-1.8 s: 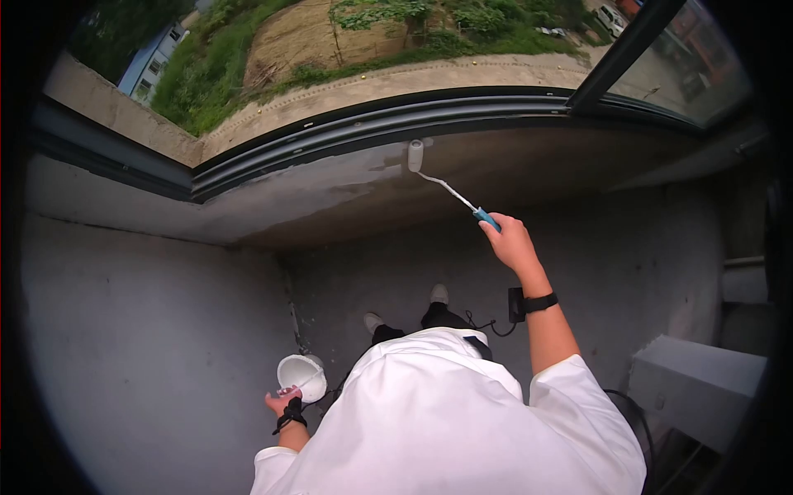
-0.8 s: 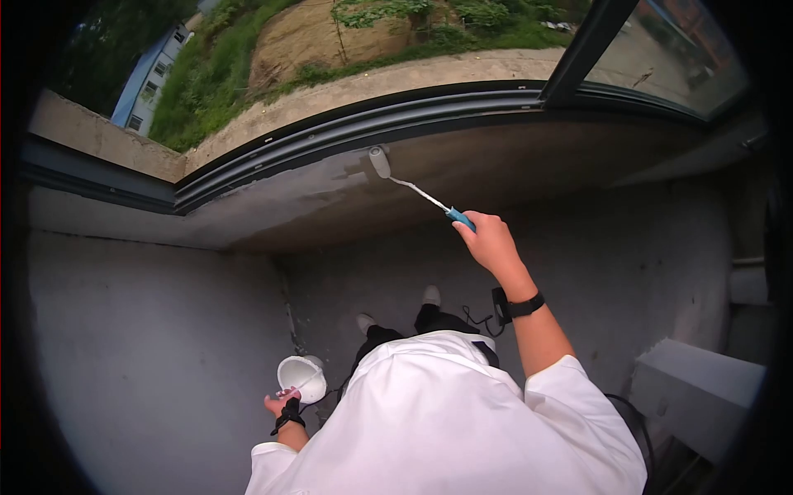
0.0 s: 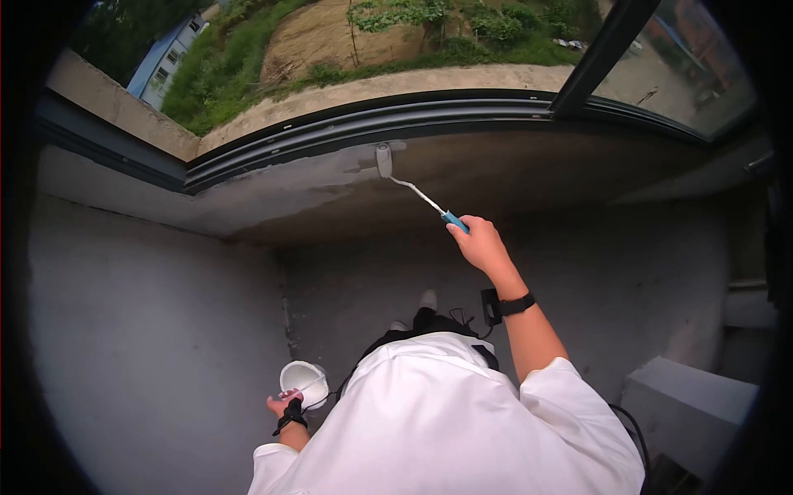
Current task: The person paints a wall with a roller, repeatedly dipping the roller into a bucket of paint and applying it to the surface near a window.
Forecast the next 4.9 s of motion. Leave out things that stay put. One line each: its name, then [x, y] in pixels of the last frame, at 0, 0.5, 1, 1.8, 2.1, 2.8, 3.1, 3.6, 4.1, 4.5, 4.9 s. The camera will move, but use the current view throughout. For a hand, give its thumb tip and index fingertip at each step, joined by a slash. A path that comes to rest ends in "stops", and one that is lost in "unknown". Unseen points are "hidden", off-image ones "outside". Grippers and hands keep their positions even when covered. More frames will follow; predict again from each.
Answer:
small paint roller with blue handle: [415, 189] [410, 191] [411, 186] [479, 191] [478, 228] [366, 246] [389, 294] [362, 353] [301, 380] [283, 398] [263, 402]
small white paint bucket: [304, 384] [303, 382] [307, 392] [305, 385] [313, 372] [352, 335] [353, 354] [302, 406] [258, 417] [239, 427] [229, 438]
left hand: [266, 395]/[278, 395] [270, 394]/[282, 395] [278, 400]/[289, 401] [278, 393]/[288, 395] [284, 377]/[295, 380] [300, 350]/[321, 356] [300, 369]/[326, 375] [271, 412]/[299, 410] [217, 404]/[243, 412] [205, 411]/[227, 418] [195, 420]/[216, 425]
right hand: [451, 223]/[460, 228] [444, 224]/[455, 229] [446, 216]/[459, 217] [504, 233]/[507, 244] [504, 262]/[510, 260] [428, 227]/[427, 212] [453, 265]/[445, 247] [413, 355]/[426, 343] [335, 381]/[347, 373] [307, 401]/[320, 390] [281, 405]/[292, 397]

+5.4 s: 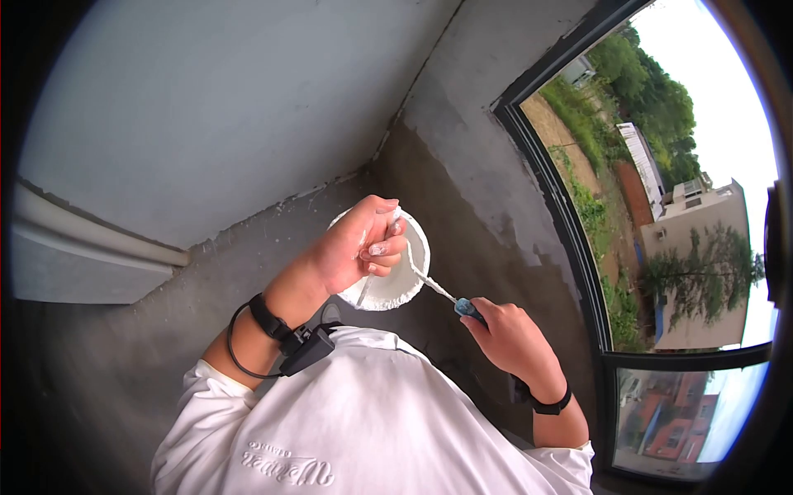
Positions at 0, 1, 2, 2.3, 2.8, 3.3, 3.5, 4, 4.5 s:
small paint roller with blue handle: [423, 277] [405, 289] [409, 288] [410, 289] [411, 282] [418, 279] [426, 277] [469, 281] [522, 280]
small white paint bucket: [383, 260] hidden [373, 257] [385, 254] [389, 249] [409, 246] [421, 245] [464, 252] [494, 249]
right hand: [468, 321]/[481, 321] [444, 336]/[448, 318] [445, 337]/[449, 318] [447, 336]/[452, 319] [446, 334]/[451, 324] [449, 334]/[454, 321] [456, 331]/[460, 321] [493, 333]/[498, 326] [534, 329]/[538, 324]

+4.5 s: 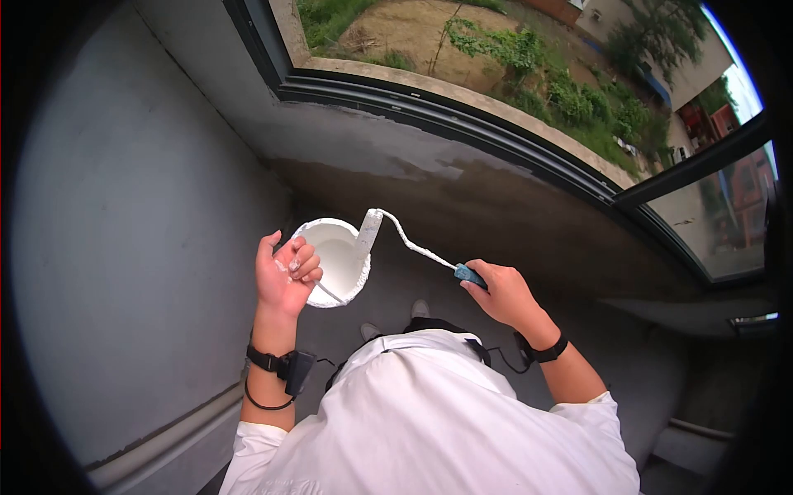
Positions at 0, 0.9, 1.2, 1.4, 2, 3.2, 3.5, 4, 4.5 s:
small paint roller with blue handle: [409, 244] [479, 190] [506, 208] [488, 195] [494, 191] [499, 192] [513, 199] [509, 199] [500, 192]
small white paint bucket: [330, 261] [276, 336] [284, 357] [290, 359] [298, 359] [304, 368] [308, 368] [312, 371] [317, 370]
left hand: [279, 230]/[292, 248] [234, 336]/[248, 340] [238, 362]/[252, 365] [246, 365]/[261, 371] [256, 362]/[271, 368] [263, 374]/[278, 380] [267, 373]/[282, 379] [270, 373]/[285, 379] [274, 376]/[290, 382]
right hand: [465, 284]/[469, 272] [507, 221]/[515, 225] [526, 242]/[532, 247] [512, 230]/[519, 235] [522, 223]/[531, 227] [523, 225]/[531, 229] [535, 233]/[542, 237] [531, 233]/[538, 237] [524, 226]/[530, 228]

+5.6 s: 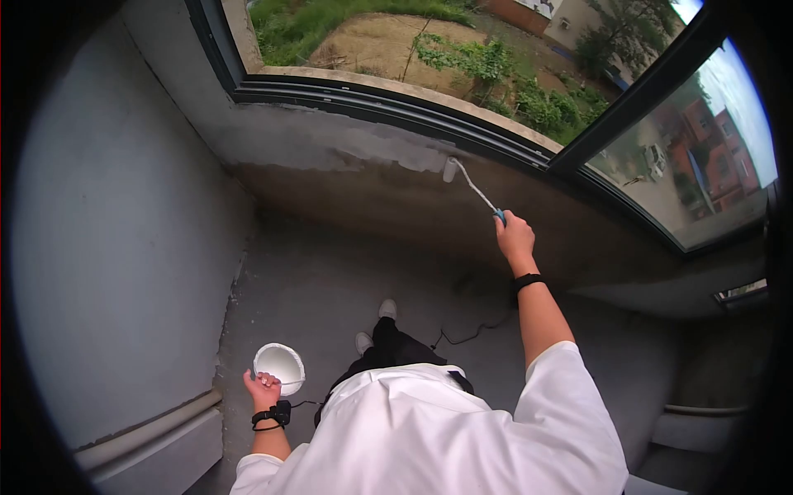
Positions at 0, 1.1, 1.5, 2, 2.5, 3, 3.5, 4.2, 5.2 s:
small paint roller with blue handle: [473, 187] [448, 173] [463, 179] [481, 186] [443, 169] [475, 182] [492, 195] [488, 192] [479, 177]
small white paint bucket: [279, 369] [302, 369] [304, 384] [299, 386] [301, 385] [300, 383] [302, 378] [311, 373] [315, 374]
left hand: [244, 367]/[257, 376] [267, 371]/[280, 378] [272, 387]/[285, 392] [272, 391]/[283, 396] [274, 389]/[284, 395] [270, 387]/[282, 393] [265, 380]/[278, 387] [263, 372]/[280, 379] [268, 371]/[283, 378]
right hand: [496, 217]/[505, 222] [475, 200]/[485, 204] [486, 208]/[495, 214] [501, 219]/[510, 225] [471, 195]/[482, 198] [498, 214]/[506, 219] [510, 228]/[516, 234] [505, 231]/[507, 237] [503, 214]/[502, 211]

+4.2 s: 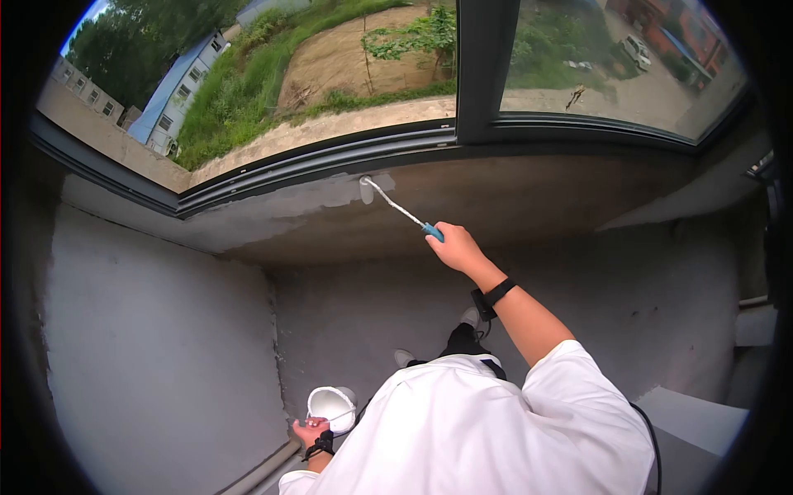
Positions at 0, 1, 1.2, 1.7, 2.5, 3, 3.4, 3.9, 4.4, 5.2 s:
small paint roller with blue handle: [394, 205] [371, 199] [398, 198] [359, 203] [375, 203] [402, 200] [397, 200] [400, 200] [418, 199] [371, 203]
left hand: [291, 419]/[305, 422] [295, 417]/[308, 420] [296, 419]/[309, 422] [297, 417]/[309, 418] [300, 413]/[312, 415] [302, 413]/[314, 415] [303, 410]/[315, 413] stops
right hand: [430, 236]/[438, 239] [413, 223]/[416, 218] [439, 227]/[442, 221] [399, 225]/[403, 219] [414, 228]/[416, 220] [443, 231]/[446, 224] [438, 230]/[441, 221] [442, 232]/[445, 222] [454, 234]/[457, 226] [412, 231]/[415, 223]

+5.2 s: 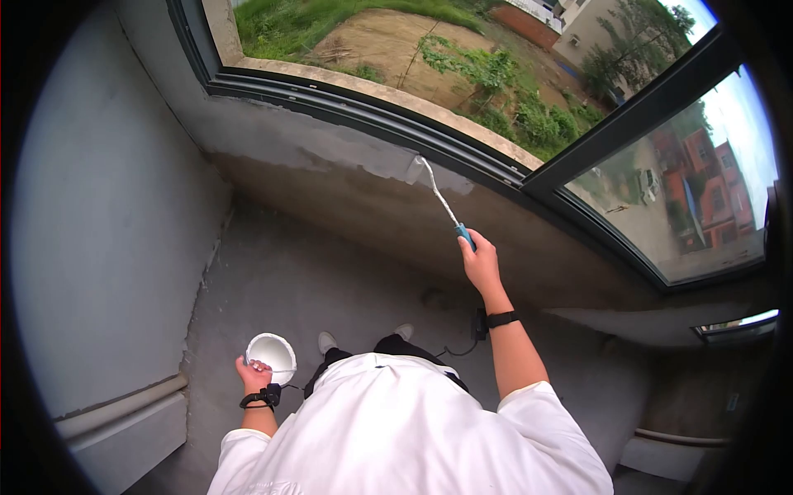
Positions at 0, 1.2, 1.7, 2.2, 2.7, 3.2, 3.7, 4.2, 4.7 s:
small paint roller with blue handle: [437, 194] [474, 214] [510, 235] [482, 218] [404, 229] [223, 286] [218, 262] [207, 217] [187, 197]
small white paint bucket: [270, 359] [286, 347] [298, 344] [303, 339] [298, 328] [268, 311] [239, 291] [237, 227] [206, 222]
left hand: [238, 354]/[249, 362] [251, 337]/[262, 348] [262, 333]/[273, 345] [266, 331]/[277, 341] [276, 309]/[285, 319] [259, 290]/[287, 298] [239, 263]/[250, 278] [225, 214]/[233, 227] [205, 199]/[207, 210]
right hand: [462, 238]/[464, 232] [496, 256]/[496, 250] [528, 277]/[529, 269] [507, 257]/[507, 249] [430, 276]/[429, 273] [264, 318]/[270, 304] [154, 411]/[248, 422] [128, 168]/[197, 329] unknown

